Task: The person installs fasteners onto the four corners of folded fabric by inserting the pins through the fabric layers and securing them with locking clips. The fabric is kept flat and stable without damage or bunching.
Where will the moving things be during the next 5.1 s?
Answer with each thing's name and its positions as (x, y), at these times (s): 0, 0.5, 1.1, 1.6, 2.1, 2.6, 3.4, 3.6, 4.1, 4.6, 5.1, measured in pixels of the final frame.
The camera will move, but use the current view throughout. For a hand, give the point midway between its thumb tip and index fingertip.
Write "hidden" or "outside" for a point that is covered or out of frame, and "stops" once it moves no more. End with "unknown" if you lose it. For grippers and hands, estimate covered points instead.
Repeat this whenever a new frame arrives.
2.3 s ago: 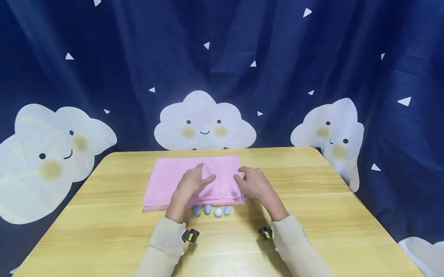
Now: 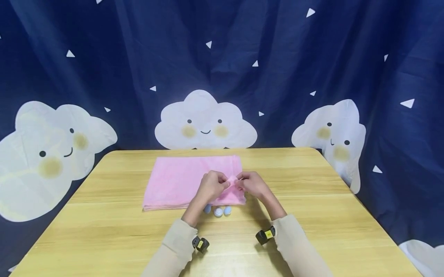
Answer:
small fastener pin: hidden hidden hidden hidden hidden (251, 181) (235, 183) (234, 184) (233, 184) (232, 186) hidden
right hand: (235, 184) (246, 175) (263, 190) (265, 189) (259, 181) (249, 178) (234, 187) (233, 186) (232, 185) stops

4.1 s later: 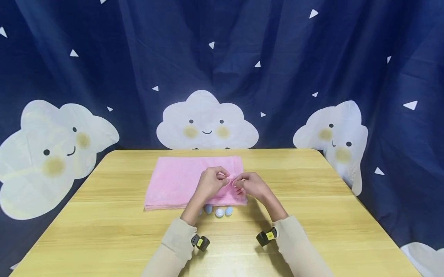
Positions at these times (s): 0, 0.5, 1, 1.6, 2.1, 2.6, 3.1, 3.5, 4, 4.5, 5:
light blue round locking clip: (229, 211) (229, 211) (229, 211) (229, 211) (229, 211) (229, 211) (229, 212) (228, 196) (227, 177) (227, 171) (228, 172)
left hand: (228, 180) (228, 182) (228, 183) (227, 185) (227, 185) (229, 201) (228, 214) (227, 206) (228, 180) (228, 172) (229, 173)

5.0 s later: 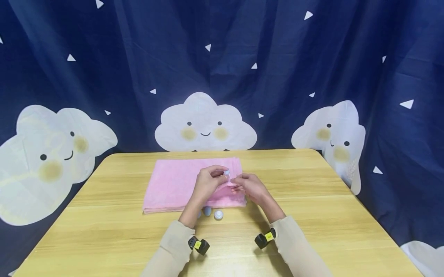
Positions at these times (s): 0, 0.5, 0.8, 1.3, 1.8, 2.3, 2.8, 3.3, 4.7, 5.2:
light blue round locking clip: (227, 173) (229, 175) (230, 176) (230, 178) (231, 180) (231, 179) (229, 178) (215, 169) (196, 167) (196, 167)
left hand: (227, 174) (228, 175) (227, 175) (228, 177) (228, 179) (228, 181) (226, 187) (211, 173) (223, 177) (231, 206)

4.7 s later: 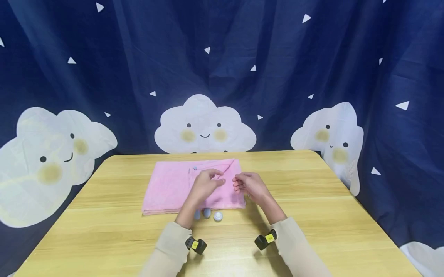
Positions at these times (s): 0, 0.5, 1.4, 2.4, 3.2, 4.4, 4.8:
left hand: (222, 178) (230, 208) (224, 187) (226, 184) stops
right hand: (233, 179) (233, 180) (233, 188) (237, 182) (248, 197) (237, 185) (233, 187)

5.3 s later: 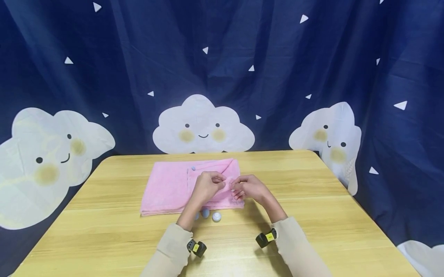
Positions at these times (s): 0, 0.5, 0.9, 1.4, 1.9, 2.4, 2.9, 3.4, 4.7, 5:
left hand: (224, 183) (224, 184) (224, 184) (224, 186) (225, 186) (225, 186) (225, 187) (224, 186) (219, 218) (219, 218)

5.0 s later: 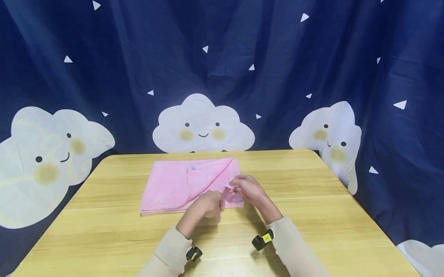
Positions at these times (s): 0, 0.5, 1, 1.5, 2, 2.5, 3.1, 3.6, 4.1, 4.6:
light blue round locking clip: hidden (219, 199) (218, 180) (222, 174) (225, 175) (229, 174) (229, 178) stops
left hand: (219, 218) (220, 204) (223, 184) (221, 171) (225, 172) (226, 174) (226, 177) (227, 178) (226, 180) (225, 187)

